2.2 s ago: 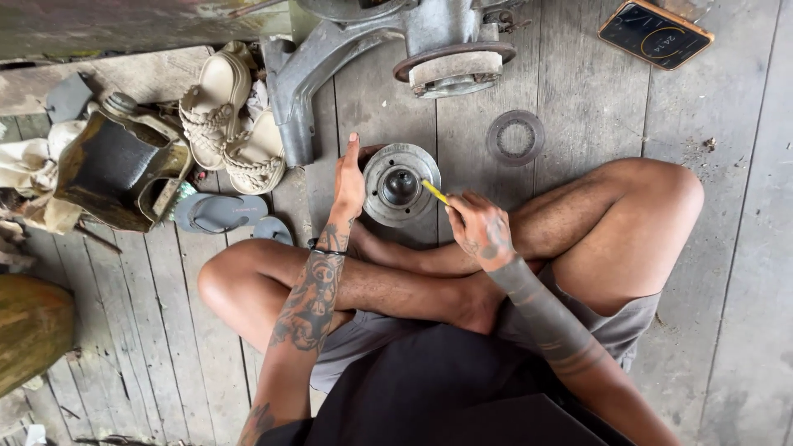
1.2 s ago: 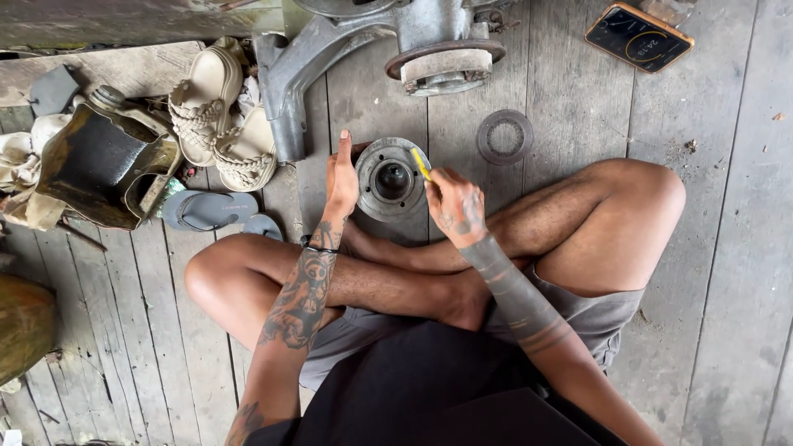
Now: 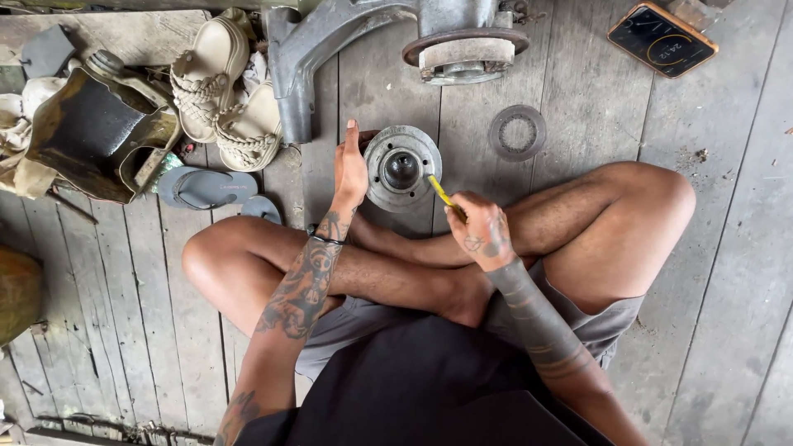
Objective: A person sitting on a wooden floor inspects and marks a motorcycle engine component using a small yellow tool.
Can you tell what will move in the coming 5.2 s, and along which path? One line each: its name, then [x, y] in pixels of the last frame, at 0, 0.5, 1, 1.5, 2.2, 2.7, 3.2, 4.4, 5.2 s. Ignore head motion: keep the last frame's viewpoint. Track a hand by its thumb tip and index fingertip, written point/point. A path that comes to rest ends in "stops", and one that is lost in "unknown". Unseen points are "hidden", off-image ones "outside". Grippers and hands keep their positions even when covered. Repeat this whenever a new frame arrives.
round toothed metal pulley: [401, 168] [402, 172] [401, 171] [400, 170] [400, 172] [403, 174] [404, 174] [377, 145] [375, 142]
small yellow-handled brush: [444, 197] [414, 204] [415, 203] [421, 202] [419, 194] [424, 199] [432, 190] [414, 163] [408, 155]
left hand: [353, 118]/[386, 132] [353, 122]/[384, 134] [352, 120]/[387, 134] [349, 120]/[382, 135] [353, 121]/[377, 135] [356, 118]/[386, 144] [360, 122]/[386, 132] [366, 119]/[358, 106] [365, 118]/[356, 105]
right hand: [449, 211]/[450, 207] [423, 217]/[423, 215] [424, 217]/[423, 216] [432, 211]/[431, 212] [426, 207]/[426, 204] [432, 212]/[431, 211] [441, 205]/[440, 203] [422, 172]/[405, 151] [416, 164]/[406, 155]

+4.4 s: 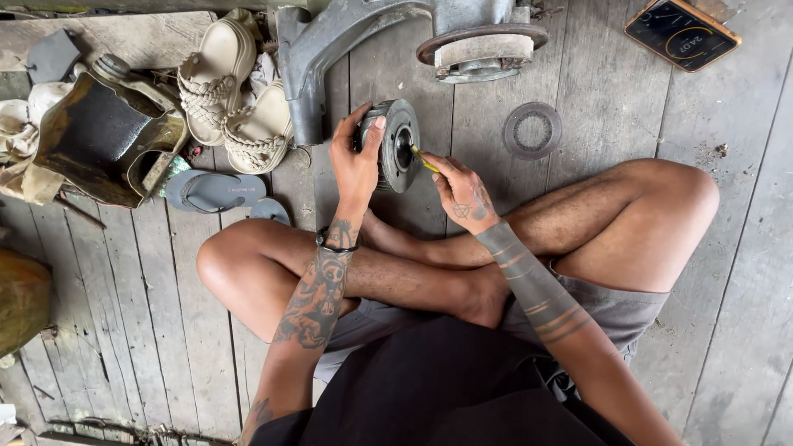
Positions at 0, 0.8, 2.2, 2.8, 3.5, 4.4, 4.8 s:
small yellow-handled brush: [429, 164] [423, 155] [413, 170] [424, 159] [415, 168] stops
right hand: [437, 172]/[420, 151] [431, 164]/[421, 155] [417, 177]/[408, 167] [433, 162]/[417, 159] [426, 175]/[416, 164] [419, 169]/[408, 159] [424, 168]/[410, 161]

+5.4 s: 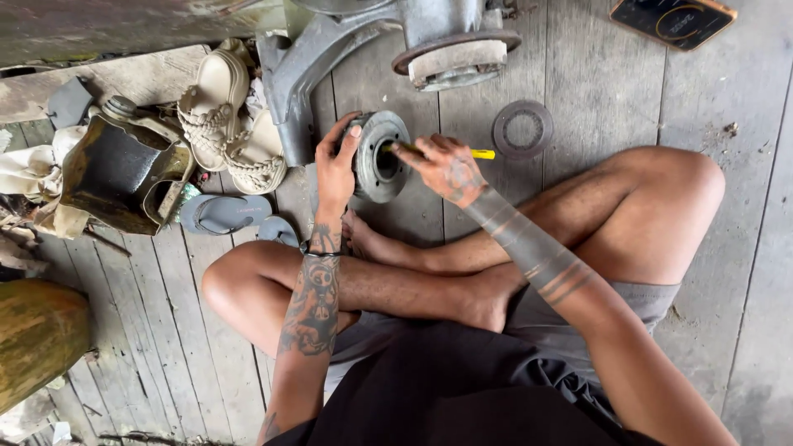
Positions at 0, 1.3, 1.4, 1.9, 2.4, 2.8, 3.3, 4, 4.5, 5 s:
small yellow-handled brush: [421, 150] [417, 155] [414, 160] [424, 147] [424, 150] [420, 159] [412, 159] [402, 168] [418, 161] [409, 170]
right hand: [415, 152]/[397, 145] [419, 158]/[399, 151] [415, 164]/[395, 153] [410, 150]/[395, 154] [414, 152]/[409, 154] [413, 161]/[410, 164] [410, 157]/[406, 160] [396, 166]/[400, 168] [416, 163]/[418, 169] [407, 173]/[410, 177]

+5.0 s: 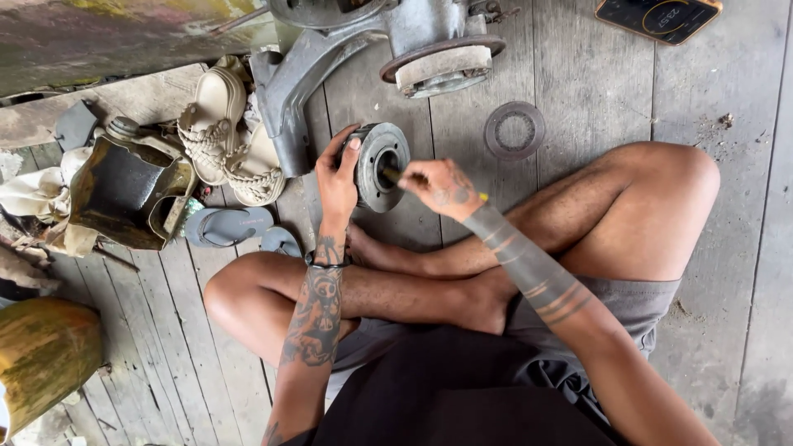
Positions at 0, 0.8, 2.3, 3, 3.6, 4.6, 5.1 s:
round toothed metal pulley: [379, 166] [380, 166] [380, 171] [379, 171] [378, 168] [368, 182] [374, 192]
small yellow-handled brush: [406, 178] [412, 175] [402, 190] [400, 190] [431, 214] [462, 182] [463, 184]
left hand: [358, 140]/[360, 127] [358, 137]/[359, 126] [361, 155]/[362, 135] [355, 153]/[359, 134] [351, 149]/[354, 131] [345, 176]/[327, 172] [362, 168]/[352, 151]
right hand: [405, 181]/[408, 185] [410, 176]/[414, 183] [401, 192]/[403, 196] [398, 192]/[402, 197] [409, 198]/[410, 204] [447, 157]/[452, 162] [444, 162]/[447, 167]

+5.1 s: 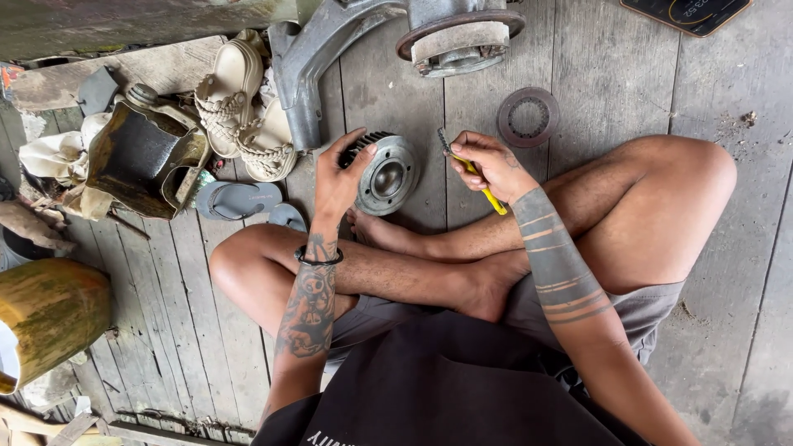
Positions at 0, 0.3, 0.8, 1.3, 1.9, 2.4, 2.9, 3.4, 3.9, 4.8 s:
round toothed metal pulley: [383, 172] [378, 142] [378, 144] [379, 143] [382, 139] [380, 143] stops
small yellow-handled brush: [473, 171] [429, 152] [410, 161] [413, 154] [404, 170] [403, 170] [404, 169] [406, 168] [406, 169] [400, 177]
left hand: [373, 147]/[364, 129] [361, 121]/[351, 100] [367, 127]/[359, 108] [364, 123]/[355, 106] [375, 126]/[363, 106] [365, 125]/[358, 107] [371, 130]/[362, 112] [368, 129]/[360, 110] [370, 134]/[360, 113] [364, 135]/[356, 115]
right hand: [456, 147]/[458, 152] [429, 159]/[433, 157] [413, 163]/[415, 167] [409, 153]/[413, 160] [404, 174]/[405, 177] [402, 173]/[406, 178] [405, 175]/[409, 175] [408, 172]/[410, 175] [407, 172]/[410, 174] [397, 180]/[402, 180]

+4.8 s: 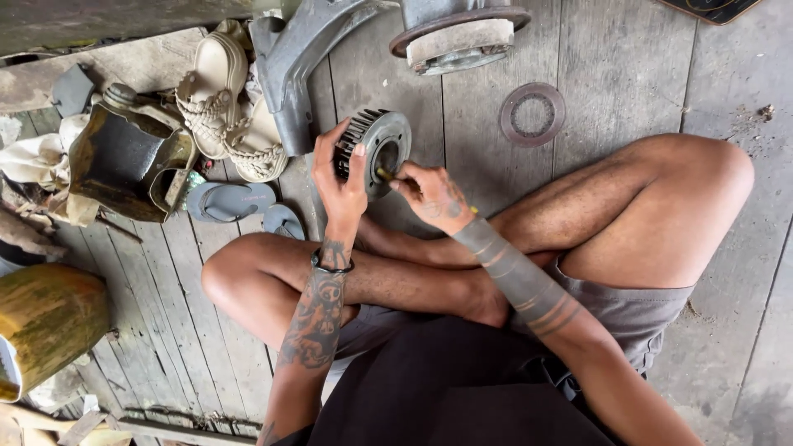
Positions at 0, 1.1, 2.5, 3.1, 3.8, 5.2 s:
small yellow-handled brush: [399, 181] [411, 168] [407, 172] [401, 184] [402, 181] [411, 164]
right hand: [396, 185]/[401, 185] [405, 167]/[408, 171] [404, 173]/[405, 177] [394, 184]/[398, 187] [397, 183]/[401, 185] [406, 163]/[412, 168]

